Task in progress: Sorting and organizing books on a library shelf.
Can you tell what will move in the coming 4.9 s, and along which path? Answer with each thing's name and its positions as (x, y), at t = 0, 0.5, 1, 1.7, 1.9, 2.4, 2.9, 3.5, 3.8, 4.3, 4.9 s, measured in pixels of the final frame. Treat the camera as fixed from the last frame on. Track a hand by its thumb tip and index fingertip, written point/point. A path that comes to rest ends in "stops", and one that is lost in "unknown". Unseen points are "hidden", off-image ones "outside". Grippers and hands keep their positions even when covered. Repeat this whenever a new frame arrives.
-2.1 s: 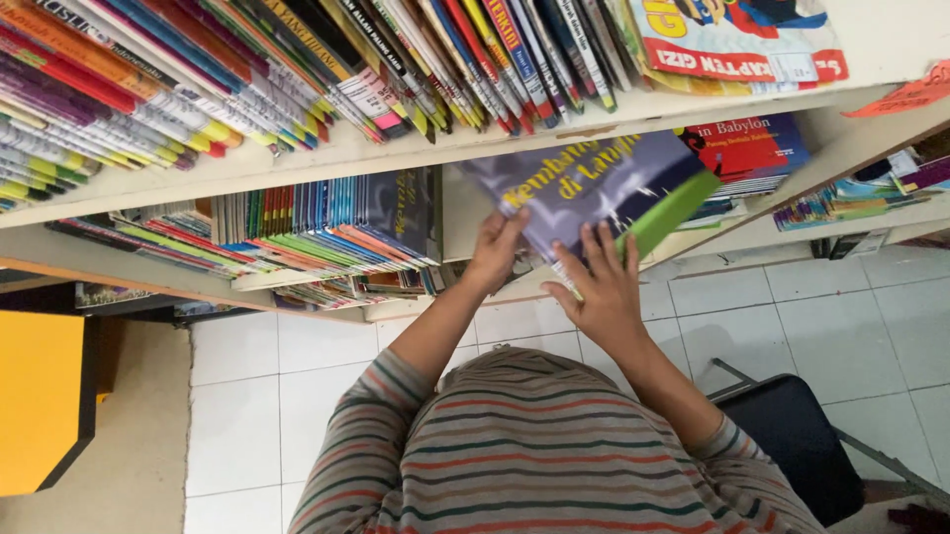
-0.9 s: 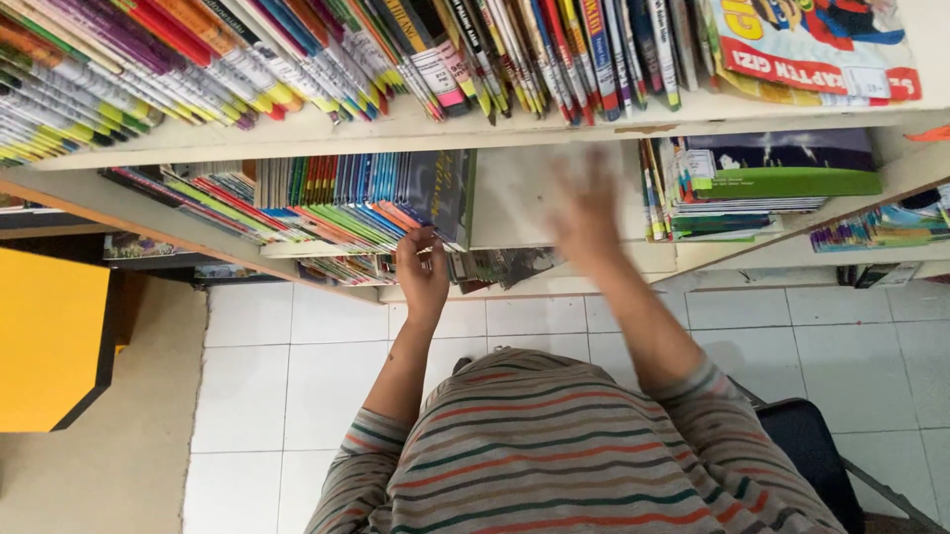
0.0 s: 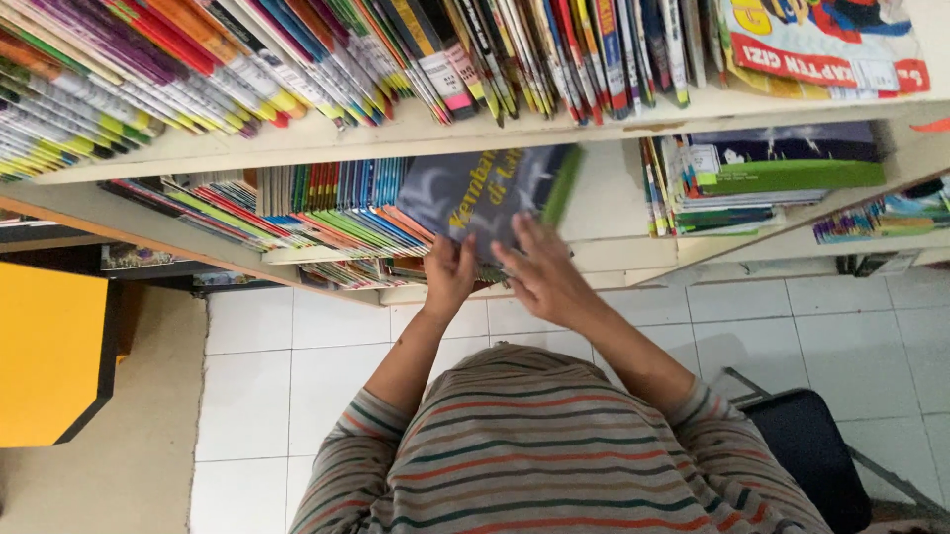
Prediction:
purple and green Kembang Api di Langit book: (490, 196) (581, 194) (764, 175) (790, 164) stops
purple and green Kembang Api di Langit book: hidden (447, 199) (447, 199) (447, 199) (447, 199) (432, 197) (544, 219) (585, 202) (584, 198) (576, 194) (576, 194)
light blue Bentuk-Bentuk di Angkasa book: hidden hidden hidden hidden hidden hidden (438, 204) (438, 204) (438, 204) (438, 204) (459, 200)
left hand: (473, 237)/(468, 251) (524, 226)/(529, 226) (645, 226)/(639, 203) (523, 238)/(518, 220) (465, 236)/(464, 230) (446, 243)/(427, 233) (486, 222)/(484, 220) (526, 252)/(523, 229) (531, 265)/(530, 229) (469, 250)/(463, 247) (470, 239)/(465, 244)
right hand: (514, 277)/(494, 247) (595, 277)/(578, 258) (667, 198)/(686, 172) (617, 226)/(627, 196) (511, 255)/(496, 233) (443, 217)/(407, 201) (553, 285)/(529, 251) (574, 262)/(546, 219) (547, 255)/(546, 205) (433, 246)/(409, 192) (479, 308)/(462, 215)

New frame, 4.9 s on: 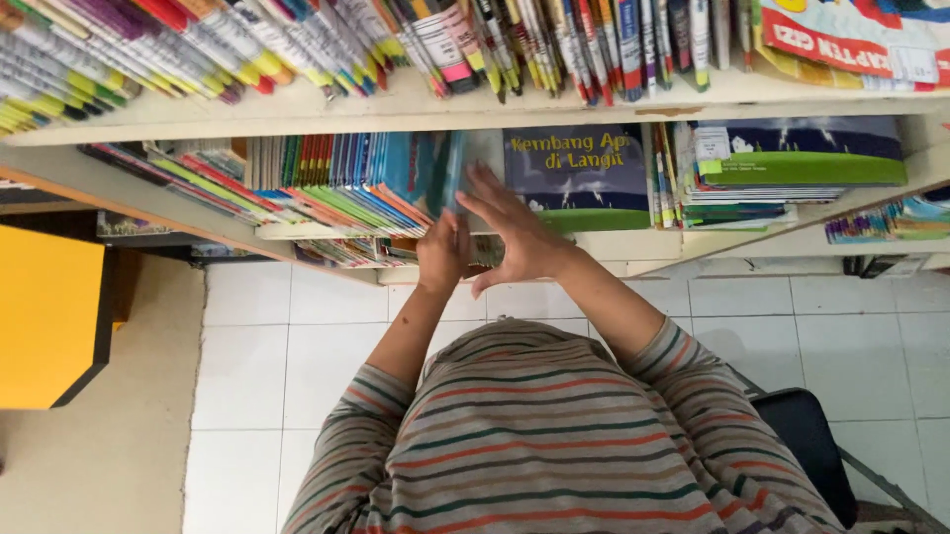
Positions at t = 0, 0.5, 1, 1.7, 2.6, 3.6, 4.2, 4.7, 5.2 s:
light blue Bentuk-Bentuk di Angkasa book: (451, 178) (574, 220) (591, 185) (588, 178) (578, 176) hidden hidden hidden hidden
light blue Bentuk-Bentuk di Angkasa book: (411, 175) (411, 175) (411, 175) (411, 175) (458, 185) (582, 182) (573, 177) stops
light blue Bentuk-Bentuk di Angkasa book: hidden hidden hidden hidden (408, 180) (408, 180) (416, 182) (424, 186) (536, 204)
left hand: (464, 221)/(459, 225) (516, 212)/(518, 222) (515, 231)/(512, 211) (490, 242)/(485, 223) (461, 236)/(454, 237) (522, 240)/(507, 205) (468, 242)/(460, 227) (456, 239)/(420, 211) (487, 224)/(483, 242)
right hand: (469, 292)/(454, 193) (545, 301)/(525, 243) (545, 250)/(536, 191) (528, 255)/(521, 185) (481, 296)/(465, 252) (523, 239)/(522, 185) (446, 210)/(435, 163) (445, 214)/(413, 184) (539, 285)/(510, 270)

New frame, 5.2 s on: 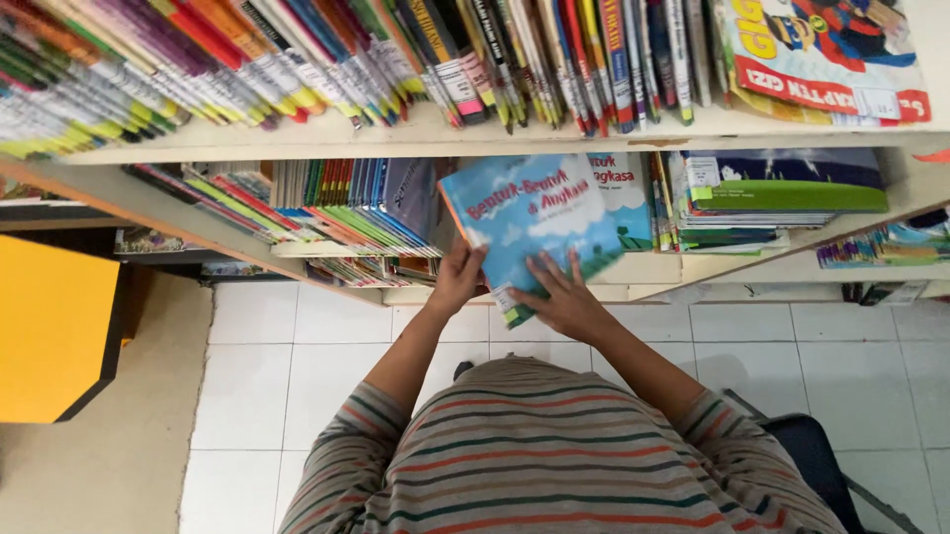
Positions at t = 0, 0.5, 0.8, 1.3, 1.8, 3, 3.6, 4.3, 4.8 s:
light blue Bentuk-Bentuk di Angkasa book: (534, 230) (578, 205) (579, 207) (578, 209) (563, 199) hidden hidden hidden hidden
lavender book with red car cover: (411, 200) (411, 200) (411, 200) (411, 200) (405, 208) (580, 210) (579, 201) (558, 204) (558, 204)
blue book with snowboarder cover: hidden hidden hidden hidden hidden (416, 204) (416, 204) (429, 210) (536, 232)
left hand: (487, 247)/(484, 264) (509, 251)/(504, 233) (515, 246)/(512, 224) (515, 253)/(506, 225) (433, 264)/(413, 253) (516, 241)/(501, 223) (505, 259)/(494, 229) (445, 263)/(413, 239) (481, 243)/(487, 234)
right hand: (537, 307)/(510, 292) (531, 265)/(519, 237) (532, 260)/(525, 226) (520, 255)/(523, 220) (422, 205)/(376, 181) (536, 272)/(532, 234) (518, 244)/(527, 211) (443, 224)/(406, 205) (540, 309)/(513, 283)

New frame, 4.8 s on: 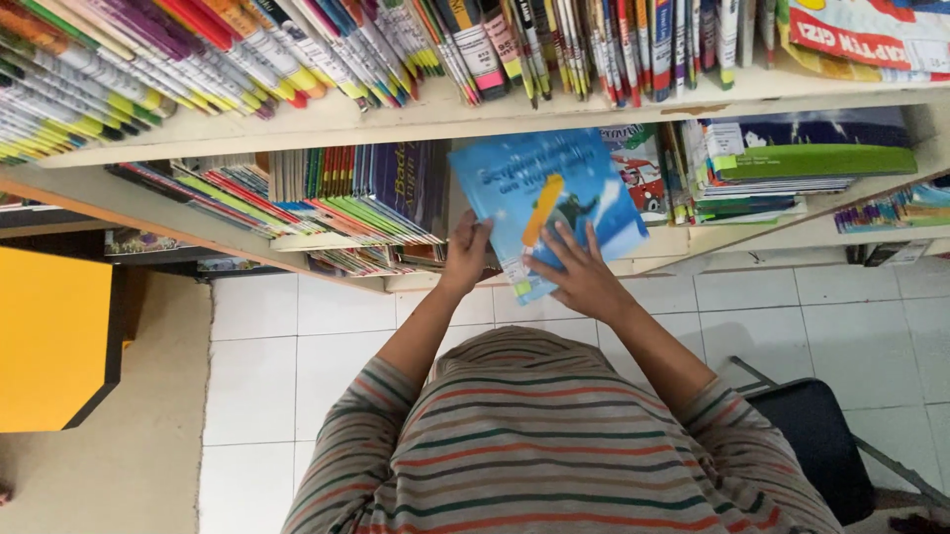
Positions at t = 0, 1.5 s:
blue book with snowboarder cover: (546, 208) (584, 173)
left hand: (490, 221)/(495, 212) (438, 239)/(418, 230)
right hand: (552, 288)/(524, 262) (408, 186)/(360, 167)

